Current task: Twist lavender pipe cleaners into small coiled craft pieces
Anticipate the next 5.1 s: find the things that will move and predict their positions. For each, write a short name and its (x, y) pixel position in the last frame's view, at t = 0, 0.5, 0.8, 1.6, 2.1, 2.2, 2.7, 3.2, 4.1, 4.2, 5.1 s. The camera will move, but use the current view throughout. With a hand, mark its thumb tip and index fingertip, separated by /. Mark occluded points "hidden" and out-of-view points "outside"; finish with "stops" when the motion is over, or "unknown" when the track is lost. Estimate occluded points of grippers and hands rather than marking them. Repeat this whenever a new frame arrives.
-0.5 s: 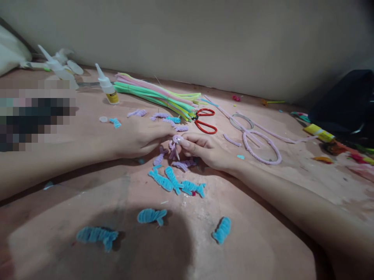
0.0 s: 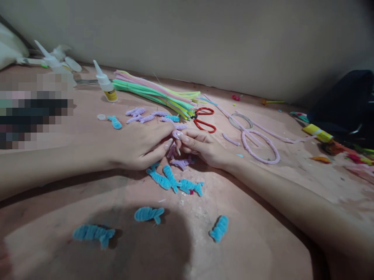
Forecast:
small coiled lavender pipe cleaner fish: (176, 136) (176, 138) (175, 139) (172, 153) (172, 146) (170, 143) (173, 136) (176, 134) (170, 154) stops
left hand: (174, 145)/(166, 148) (179, 136)/(170, 149) (178, 134)/(171, 150) (163, 144)/(158, 149) (167, 144)/(163, 146) (170, 139)/(163, 144) (173, 129)/(166, 139) (171, 128)/(164, 140) (170, 139)/(153, 147) (166, 121)/(150, 133) (167, 107)/(171, 107)
right hand: (178, 137)/(180, 151) (176, 138)/(179, 153) (174, 135)/(176, 150) (169, 151)/(169, 163) (170, 146)/(170, 158) (171, 145)/(170, 156) (173, 134)/(176, 151) (181, 124)/(183, 150) (188, 121)/(190, 133) (197, 114)/(198, 124) (194, 122)/(189, 111)

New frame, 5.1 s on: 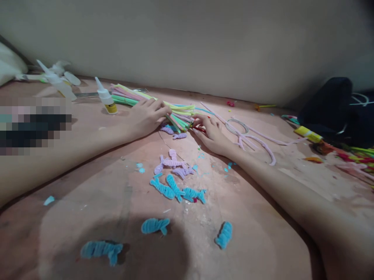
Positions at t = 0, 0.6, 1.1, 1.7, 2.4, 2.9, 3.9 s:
long lavender pipe cleaner: hidden hidden hidden hidden (181, 117) (180, 117) (178, 92)
left hand: (166, 117)/(170, 116) (166, 120)/(168, 128) (165, 117)/(175, 112) (165, 117)/(175, 113) (164, 117)/(174, 113) (163, 117)/(174, 114) (167, 115)/(173, 95)
right hand: (193, 130)/(188, 120) (191, 123)/(190, 126) (186, 118)/(189, 121) (187, 120)/(189, 124) (187, 121)/(185, 118) (191, 123)/(189, 127) (192, 76)/(196, 85)

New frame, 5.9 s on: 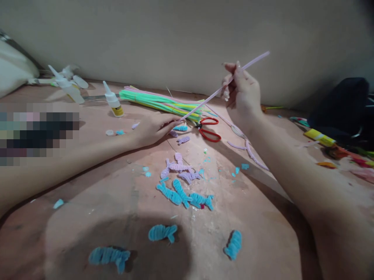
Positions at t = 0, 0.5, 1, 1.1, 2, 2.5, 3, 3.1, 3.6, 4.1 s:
long lavender pipe cleaner: (217, 92) (209, 86) (211, 81) (206, 80) (227, 110) (203, 102) (188, 117) (189, 116) (182, 131) (180, 121)
pale pink-lavender pipe cleaner: (233, 130) (233, 130) (237, 127) (237, 114) (212, 147) (212, 159) stops
left hand: (179, 122)/(184, 123) (175, 107)/(172, 116) (175, 106)/(172, 116) (174, 105)/(172, 115) (183, 125)/(182, 130) (184, 134)/(185, 136) (185, 128)/(174, 130) (184, 126)/(173, 127) (182, 130)/(176, 131) (181, 115)/(170, 119)
right hand: (232, 59)/(220, 69) (244, 88)/(238, 102) (233, 124)/(233, 126) (235, 115)/(236, 119) (210, 140)/(223, 133) (196, 92)/(199, 117) (185, 116)/(185, 128) (186, 117)/(187, 130) (179, 126)/(182, 133) (185, 125)/(186, 123)

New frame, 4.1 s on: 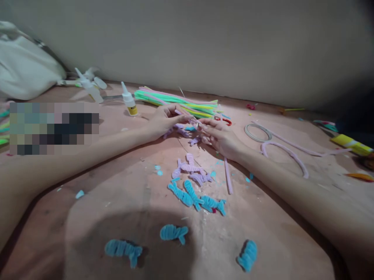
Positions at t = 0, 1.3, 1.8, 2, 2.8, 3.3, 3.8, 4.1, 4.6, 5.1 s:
long lavender pipe cleaner: (192, 121) (191, 122) (189, 125) (190, 126) (197, 118) (194, 119) (190, 120) (191, 118) (194, 119) (197, 127)
left hand: (194, 115)/(183, 119) (197, 118)/(186, 118) (198, 124)/(187, 122) (200, 126)/(189, 122) (196, 115)/(197, 107) (203, 129)/(200, 133) (202, 115)/(187, 124) (205, 116)/(191, 124) (205, 121)/(190, 125) (194, 106)/(193, 128)
right hand: (197, 126)/(199, 123) (194, 125)/(195, 137) (191, 131)/(197, 145) (189, 134)/(191, 147) (197, 125)/(197, 139) (190, 135)/(198, 158) (194, 126)/(192, 143) (195, 126)/(191, 143) (189, 133)/(191, 148) (193, 130)/(191, 146)

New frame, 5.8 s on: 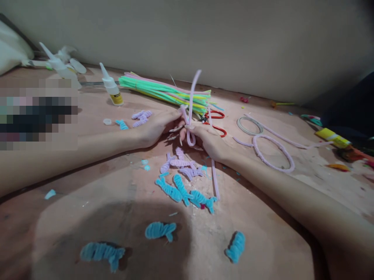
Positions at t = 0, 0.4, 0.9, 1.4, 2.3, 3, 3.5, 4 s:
left hand: (194, 108)/(181, 128) (194, 112)/(180, 126) (189, 104)/(176, 123) (191, 114)/(187, 123) (180, 121)/(184, 120) (181, 103)/(178, 122) (195, 121)/(176, 138) (192, 116)/(179, 132)
right hand: (185, 126)/(183, 143) (180, 124)/(189, 144) (184, 120)/(188, 139) (185, 119)/(190, 137) (184, 120)/(183, 137) (179, 127)/(184, 142) (181, 131)/(181, 146) (178, 132)/(176, 144)

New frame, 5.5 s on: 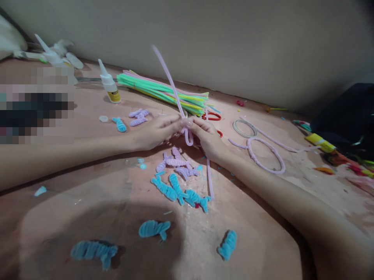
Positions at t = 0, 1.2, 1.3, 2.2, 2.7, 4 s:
left hand: (192, 121)/(183, 135) (184, 113)/(178, 123) (184, 113)/(178, 124) (192, 119)/(180, 128) (189, 121)/(178, 130) (186, 124)/(176, 130)
right hand: (183, 119)/(187, 134) (180, 123)/(187, 139) (180, 123)/(188, 139) (179, 124)/(186, 140) (180, 124)/(188, 140) (184, 127)/(188, 138)

